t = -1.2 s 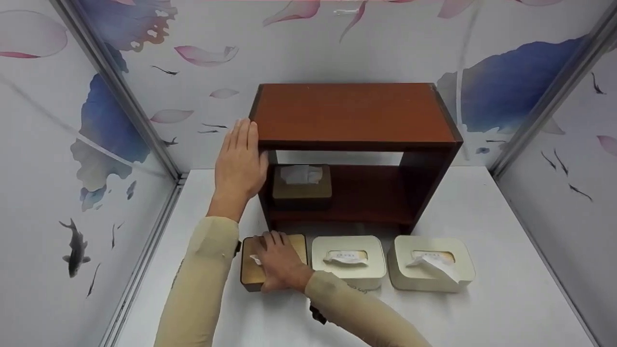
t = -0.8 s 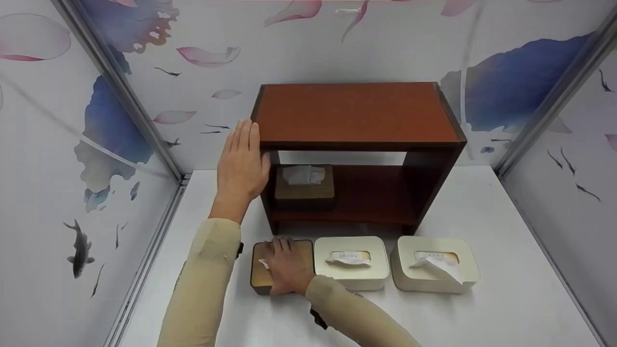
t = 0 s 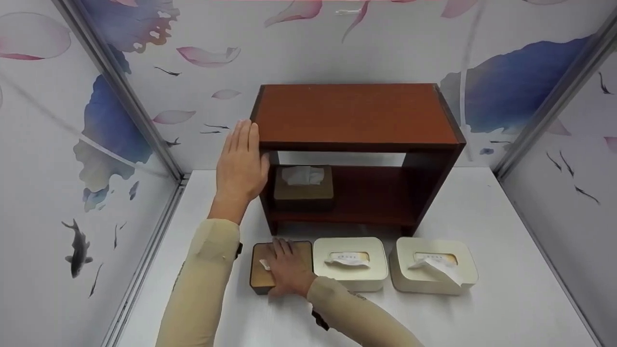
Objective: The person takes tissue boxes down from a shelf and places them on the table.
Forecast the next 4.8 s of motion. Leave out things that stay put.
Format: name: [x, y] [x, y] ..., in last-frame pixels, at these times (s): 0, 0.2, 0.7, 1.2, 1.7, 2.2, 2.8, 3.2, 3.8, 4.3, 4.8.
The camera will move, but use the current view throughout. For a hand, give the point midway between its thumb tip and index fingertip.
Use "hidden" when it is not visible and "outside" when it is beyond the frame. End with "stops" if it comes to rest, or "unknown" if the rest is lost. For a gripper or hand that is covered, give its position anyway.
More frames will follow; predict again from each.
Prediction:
left hand: [266, 140] [266, 141] [266, 140] [264, 142] [268, 153] [306, 194] [319, 190] [327, 183] [327, 187] [329, 198] [326, 201]
right hand: [273, 269] [276, 269] [299, 250] [340, 228] [398, 219] [449, 204] [462, 139] [439, 141] stops

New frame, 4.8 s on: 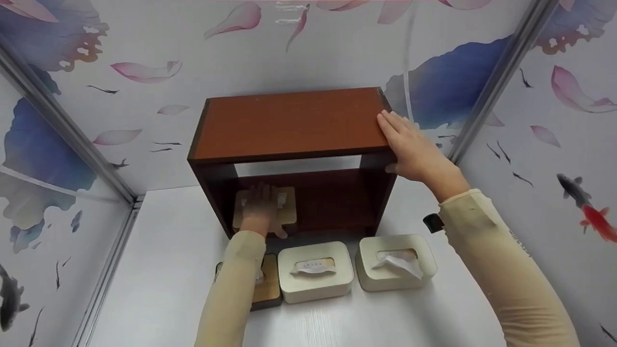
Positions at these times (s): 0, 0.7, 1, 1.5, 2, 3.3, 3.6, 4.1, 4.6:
dark tissue box with light wooden lid: [265, 209] [265, 211] [266, 212] [267, 218] [269, 229] [228, 258] [214, 261] [175, 266] [174, 281]
left hand: [286, 211] [284, 213] [286, 213] [288, 219] [291, 228] [252, 257] [238, 260] [203, 264] [199, 278]

